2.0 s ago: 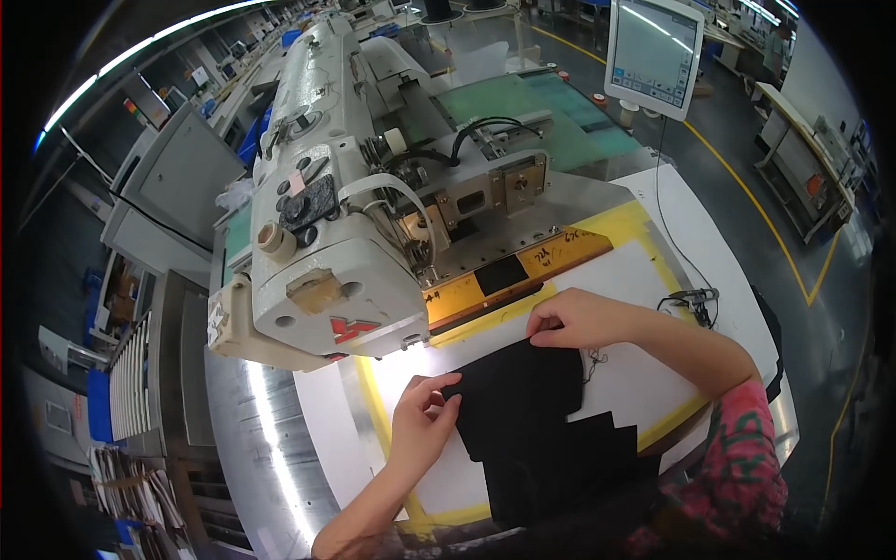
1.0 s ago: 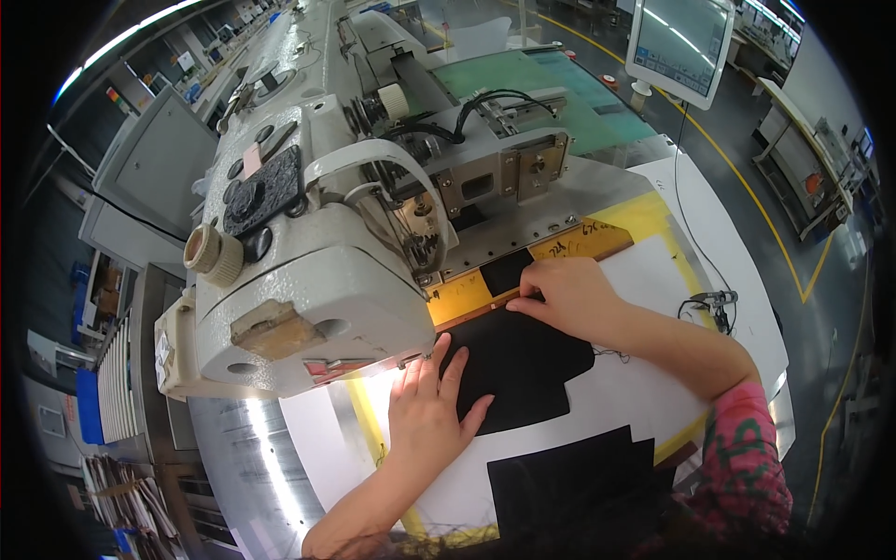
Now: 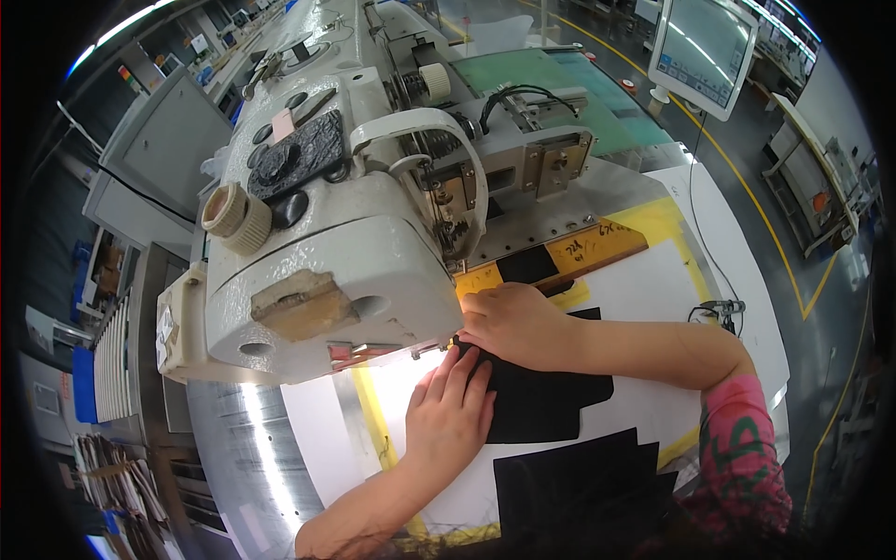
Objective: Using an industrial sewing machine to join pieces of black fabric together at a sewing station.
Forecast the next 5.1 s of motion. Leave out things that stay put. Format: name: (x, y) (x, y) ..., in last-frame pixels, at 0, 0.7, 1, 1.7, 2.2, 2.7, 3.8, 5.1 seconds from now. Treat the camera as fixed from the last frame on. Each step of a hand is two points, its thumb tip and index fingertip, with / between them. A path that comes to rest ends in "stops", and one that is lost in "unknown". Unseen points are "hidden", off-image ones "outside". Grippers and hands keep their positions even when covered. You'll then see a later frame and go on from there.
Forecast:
black fabric panel: (535, 386) (535, 376) (534, 378) (529, 367) (527, 368) (524, 366) (508, 365) (519, 363)
left hand: (488, 395)/(484, 364) (482, 392)/(479, 353) (481, 392)/(475, 351) (477, 385)/(473, 343) stops
right hand: (469, 340)/(468, 326) (532, 309)/(547, 303) (529, 327)/(545, 316) (517, 304)/(537, 300) (516, 305)/(537, 303) (519, 302)/(545, 293) (545, 353)/(540, 309) (564, 347)/(556, 304)

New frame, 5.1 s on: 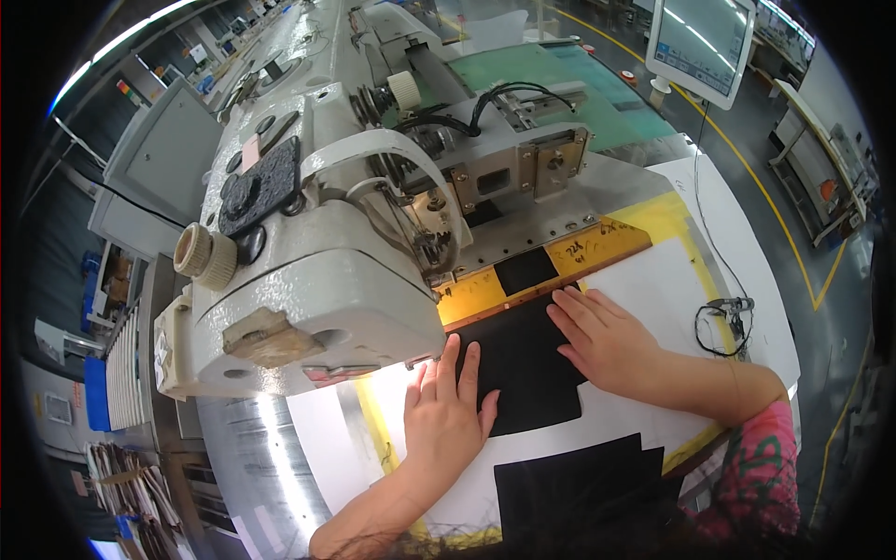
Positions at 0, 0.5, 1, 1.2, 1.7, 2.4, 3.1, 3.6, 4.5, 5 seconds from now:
black fabric panel: (519, 368) (506, 371) (507, 365) (510, 362) (515, 365) (536, 423) (543, 431) (543, 431) (522, 391) (524, 373)
right hand: (564, 351)/(555, 309) (547, 359)/(541, 314) (555, 381)/(552, 335) (561, 403)/(557, 354) (564, 416)/(557, 374) (570, 445)/(571, 422) (553, 357)/(548, 317) (556, 358)/(549, 318) (520, 341)/(520, 329) (513, 322)/(532, 310)

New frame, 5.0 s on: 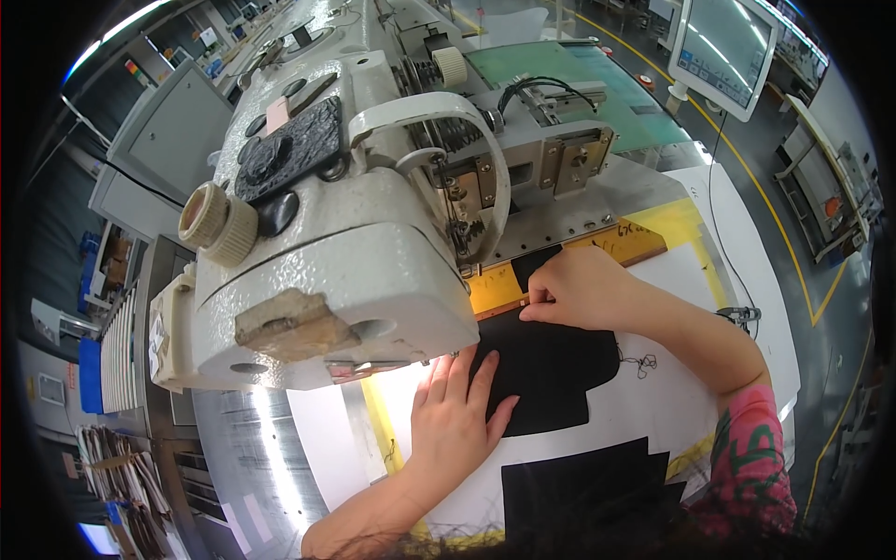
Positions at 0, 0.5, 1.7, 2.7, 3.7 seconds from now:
right hand: (530, 318)/(549, 307) (528, 311)/(548, 302) (518, 360)/(491, 332) (561, 360)/(545, 314) (561, 358)/(563, 307)

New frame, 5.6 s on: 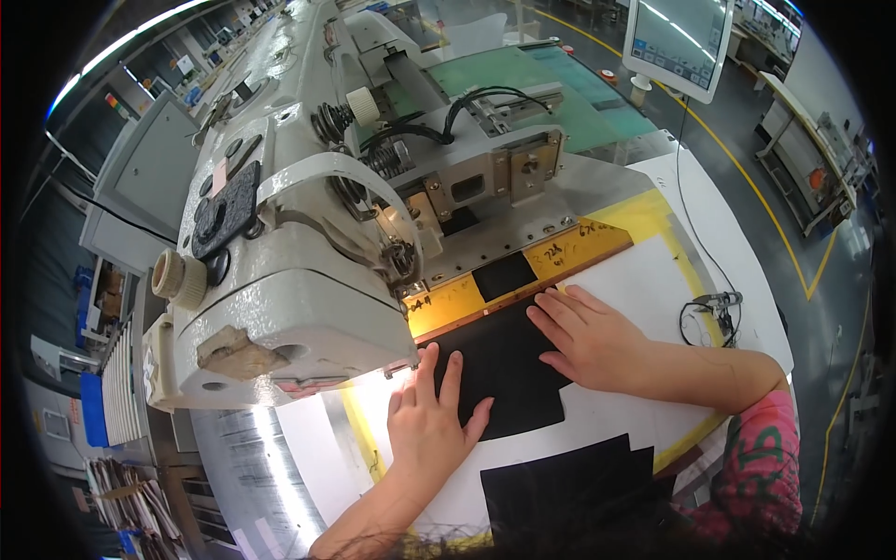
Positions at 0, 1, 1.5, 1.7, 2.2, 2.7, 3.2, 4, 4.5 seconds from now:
left hand: (481, 403)/(455, 356) (473, 404)/(447, 361) (471, 403)/(444, 363) (472, 401)/(445, 360) (554, 382)/(538, 330) (555, 379)/(537, 328) (554, 380)/(538, 327) (545, 383)/(535, 327) (563, 379)/(549, 336)
right hand: (544, 360)/(537, 309) (534, 365)/(532, 314) (536, 366)/(527, 317) (539, 367)/(529, 320) (569, 346)/(553, 310) (567, 347)/(552, 317) (569, 343)/(554, 314) (565, 344)/(556, 316) (580, 335)/(577, 320)

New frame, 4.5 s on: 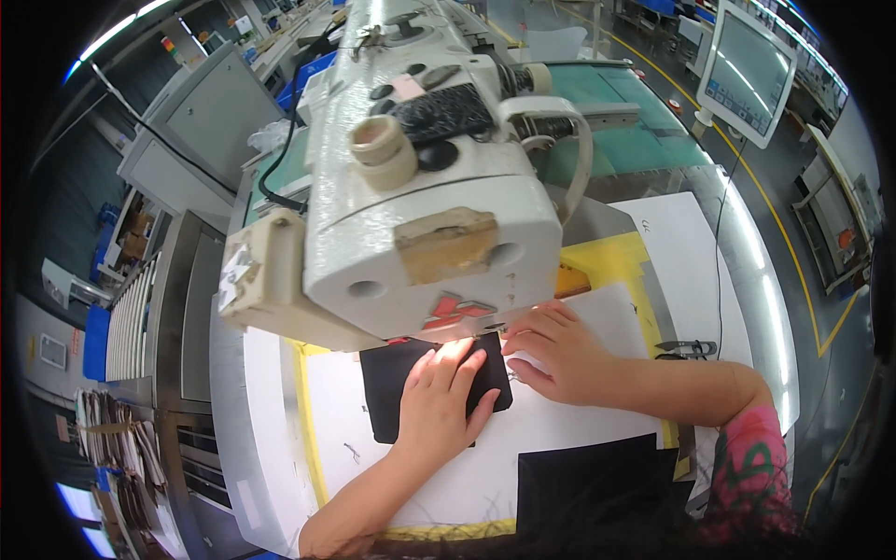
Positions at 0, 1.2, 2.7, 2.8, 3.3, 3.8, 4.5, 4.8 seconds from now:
black fabric panel: (424, 384) (436, 362) (423, 457) (427, 455) (742, 492) (704, 524) (700, 535) (700, 535)
black fabric panel: (588, 484) (490, 511) hidden hidden (491, 466) (475, 454) (447, 453) (443, 451)
left hand: (493, 399)/(484, 357) (457, 497)/(458, 466) (397, 464)/(399, 437) (400, 462)/(403, 435) (445, 483)/(452, 443) (442, 455)/(457, 418) (389, 463)/(406, 434) (438, 518)/(458, 488)
right hand: (516, 363)/(512, 349) (452, 406)/(433, 381) (466, 525)/(428, 504) (479, 527)/(439, 510) (815, 468)/(812, 453) (727, 519)/(731, 508) (640, 513)/(645, 517) (610, 502)/(636, 480)

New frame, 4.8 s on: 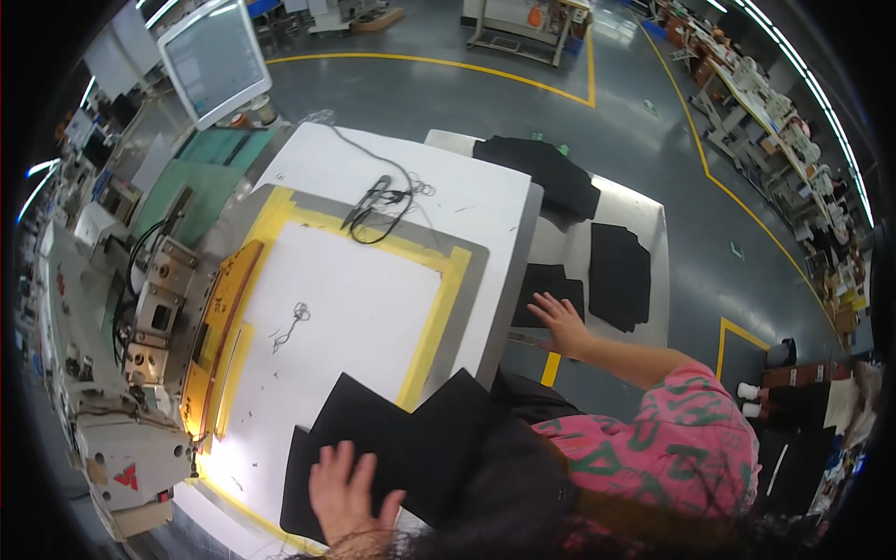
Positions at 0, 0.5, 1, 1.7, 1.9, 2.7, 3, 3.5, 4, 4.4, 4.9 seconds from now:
black fabric panel: (357, 451) (332, 464) (318, 478) (330, 478) (332, 482) (404, 489) stops
black fabric panel: (549, 291) (549, 289) (548, 284) (561, 273) (586, 231) (232, 481) (209, 482) (189, 428) (161, 389) (151, 383) (157, 369)
left hand: (396, 493)/(362, 456) (406, 499)/(402, 456) (386, 513)/(381, 474) (292, 483)/(265, 468) (287, 487)/(271, 480) (277, 457)/(299, 443) (269, 486)/(261, 472) (259, 507)/(229, 491) (296, 426)/(251, 399) (290, 423)/(248, 396) (288, 429)/(243, 406)
right hand: (538, 341)/(528, 307) (544, 291)/(543, 293) (549, 272)/(543, 281) (562, 256)/(560, 258) (605, 209)/(605, 212) (355, 450)/(334, 462) (314, 427)/(287, 441) (274, 385)/(251, 383) (288, 389)/(253, 357) stops

